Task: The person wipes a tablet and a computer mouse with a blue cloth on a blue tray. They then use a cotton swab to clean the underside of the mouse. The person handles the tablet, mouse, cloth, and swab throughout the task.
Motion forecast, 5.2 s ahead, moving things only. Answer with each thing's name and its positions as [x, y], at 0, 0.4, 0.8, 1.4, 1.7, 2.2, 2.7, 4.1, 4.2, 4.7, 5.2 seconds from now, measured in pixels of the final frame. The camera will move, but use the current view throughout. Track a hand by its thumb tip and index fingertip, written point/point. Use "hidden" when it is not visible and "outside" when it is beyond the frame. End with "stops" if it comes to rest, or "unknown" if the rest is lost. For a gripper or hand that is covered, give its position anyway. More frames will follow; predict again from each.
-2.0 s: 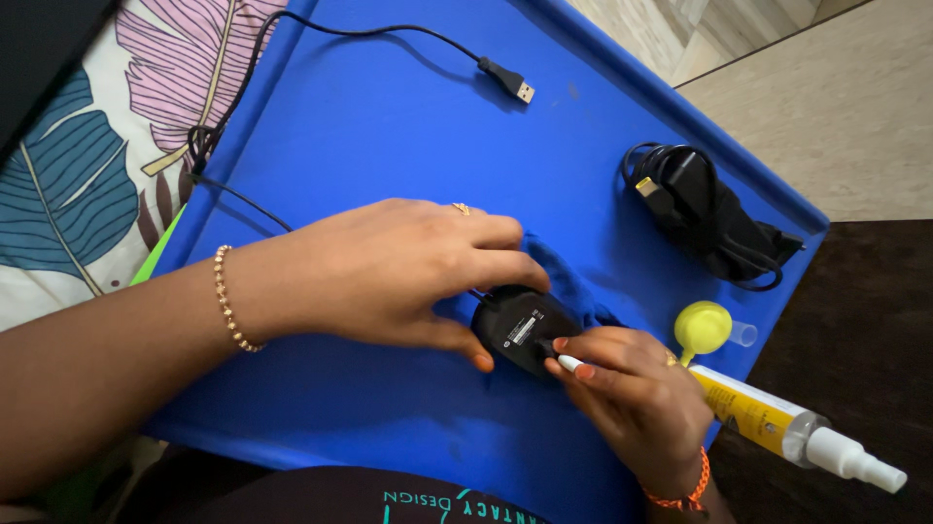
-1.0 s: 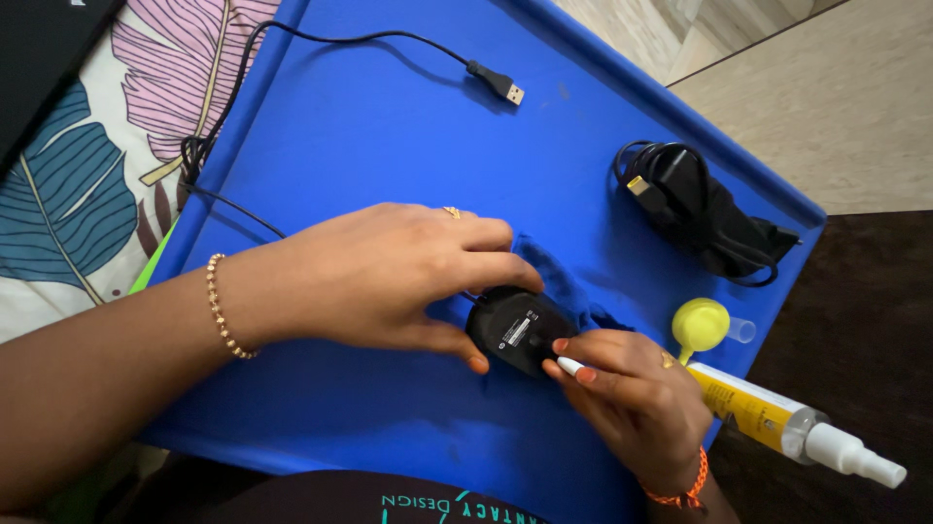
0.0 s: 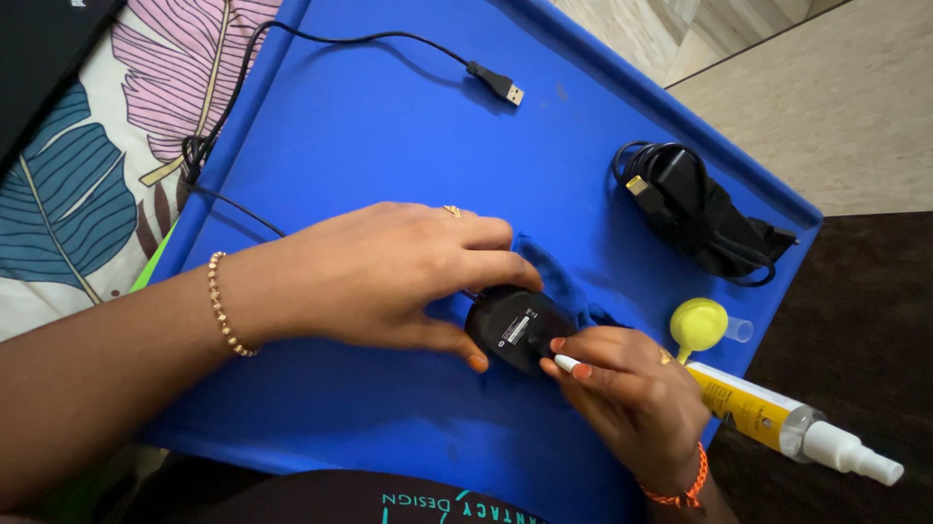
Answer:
black wired computer mouse: [518, 330] [517, 330] [517, 330] [515, 330] [517, 332] [517, 331] [517, 331] [517, 330] [517, 330] [518, 332] [515, 361]
small white-handled cleaning brush: [561, 360] [564, 358] [561, 358] [560, 360] [565, 358] [562, 359] [560, 358] [558, 356] [557, 358] [550, 383] [587, 377]
left hand: [474, 371]/[530, 289] [475, 371]/[529, 288] [475, 372]/[530, 287] [474, 373]/[528, 288] [475, 372]/[528, 289] [474, 372]/[526, 289] [474, 371]/[526, 289] [477, 370]/[526, 286] [477, 371]/[525, 287] [473, 371]/[527, 289] [463, 409]/[533, 330]
right hand: [543, 366]/[592, 363] [545, 366]/[595, 361] [543, 367]/[589, 364] [543, 367]/[588, 364] [547, 367]/[594, 361] [544, 367]/[590, 365] [544, 366]/[586, 365] [540, 366]/[580, 362] [539, 367]/[579, 362] [532, 391]/[561, 383] [565, 384]/[621, 373]

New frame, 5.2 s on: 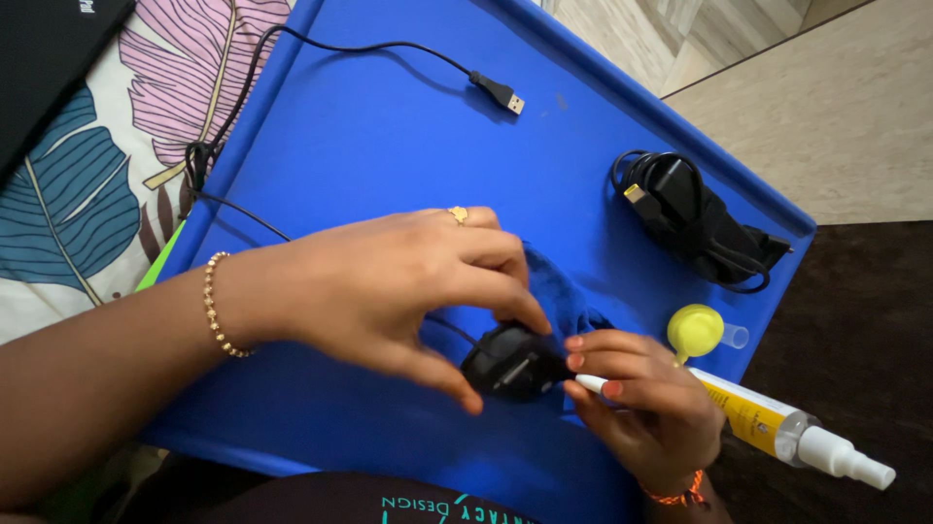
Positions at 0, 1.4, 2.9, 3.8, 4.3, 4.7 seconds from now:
black wired computer mouse: [513, 364] [459, 343] [549, 326] [539, 394] [537, 418] [541, 409]
small white-handled cleaning brush: [585, 380] hidden hidden [653, 445] [617, 426] [616, 436]
left hand: [463, 411]/[532, 334] [519, 293]/[525, 267] [500, 372]/[471, 311] [491, 402]/[493, 383] [507, 436]/[541, 396] [512, 429]/[545, 388]
right hand: [563, 387]/[618, 376] [447, 414]/[508, 302] [609, 350]/[609, 293] [627, 446]/[714, 455] [654, 448]/[671, 427] [612, 447]/[662, 435]

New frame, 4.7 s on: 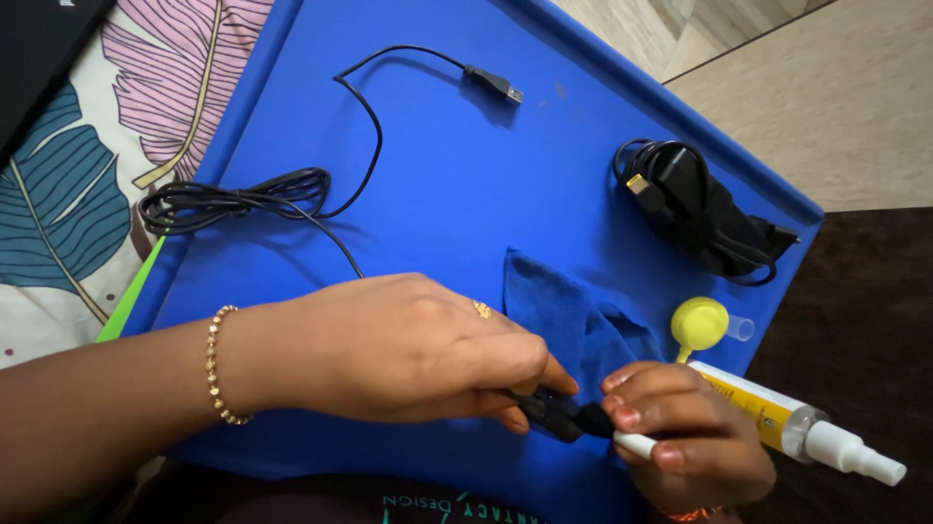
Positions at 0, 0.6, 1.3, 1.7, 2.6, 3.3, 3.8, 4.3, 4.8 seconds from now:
small white-handled cleaning brush: [620, 437] [616, 436] [620, 424] [618, 425] [619, 413] [617, 418] [615, 428] [616, 419] [613, 431]
left hand: [512, 436]/[546, 392] [519, 440]/[538, 393] [510, 440]/[529, 388] [509, 438]/[541, 390] [505, 443]/[536, 395] [507, 443]/[534, 398] [506, 446]/[540, 400] [506, 449]/[533, 405] [506, 449]/[530, 403]
right hand: [616, 447]/[668, 436] [604, 449]/[665, 448] [605, 434]/[661, 432] [602, 435]/[656, 434] [607, 424]/[658, 423] [599, 428]/[656, 430] [596, 439]/[653, 447] [596, 428]/[650, 435] [594, 436]/[650, 447]

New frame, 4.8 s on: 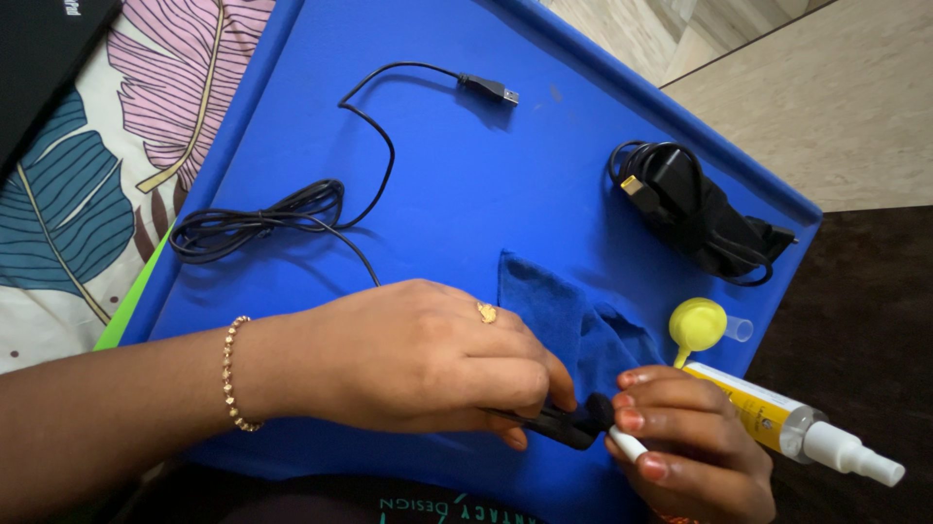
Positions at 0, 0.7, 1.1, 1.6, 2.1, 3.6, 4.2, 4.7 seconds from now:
small white-handled cleaning brush: [615, 434] [613, 435] [612, 436] [608, 436] [605, 423] [606, 433] [618, 434] [627, 449]
left hand: [509, 452]/[533, 406] [509, 453]/[532, 406] [509, 451]/[532, 405] [510, 450]/[533, 406] [493, 403]/[507, 394] [515, 421]/[519, 385] stops
right hand: [596, 439]/[652, 451] [596, 443]/[649, 452] [601, 451]/[644, 454] [605, 453]/[645, 449] [600, 430]/[640, 432] [596, 438]/[637, 439] [611, 443]/[658, 442] [625, 463]/[670, 461]

